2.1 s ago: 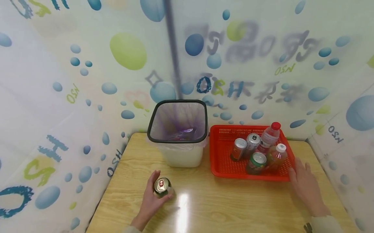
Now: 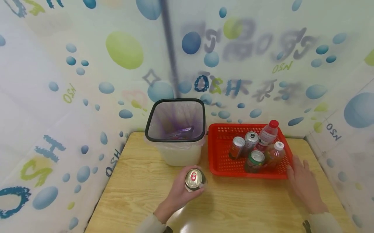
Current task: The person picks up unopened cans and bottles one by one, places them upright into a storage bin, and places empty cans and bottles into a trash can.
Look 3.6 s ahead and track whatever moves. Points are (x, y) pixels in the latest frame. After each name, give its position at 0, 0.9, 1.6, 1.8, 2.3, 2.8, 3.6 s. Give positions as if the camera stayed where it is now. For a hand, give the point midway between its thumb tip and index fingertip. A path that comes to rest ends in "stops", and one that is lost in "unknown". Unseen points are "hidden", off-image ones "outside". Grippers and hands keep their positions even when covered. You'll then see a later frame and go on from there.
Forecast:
green can with gold top and red tab: (195, 179) (222, 161) (233, 154) (234, 154) (240, 155) (240, 158) (239, 160)
left hand: (199, 179) (227, 161) (235, 152) (237, 151) (242, 153) (242, 157) (240, 160)

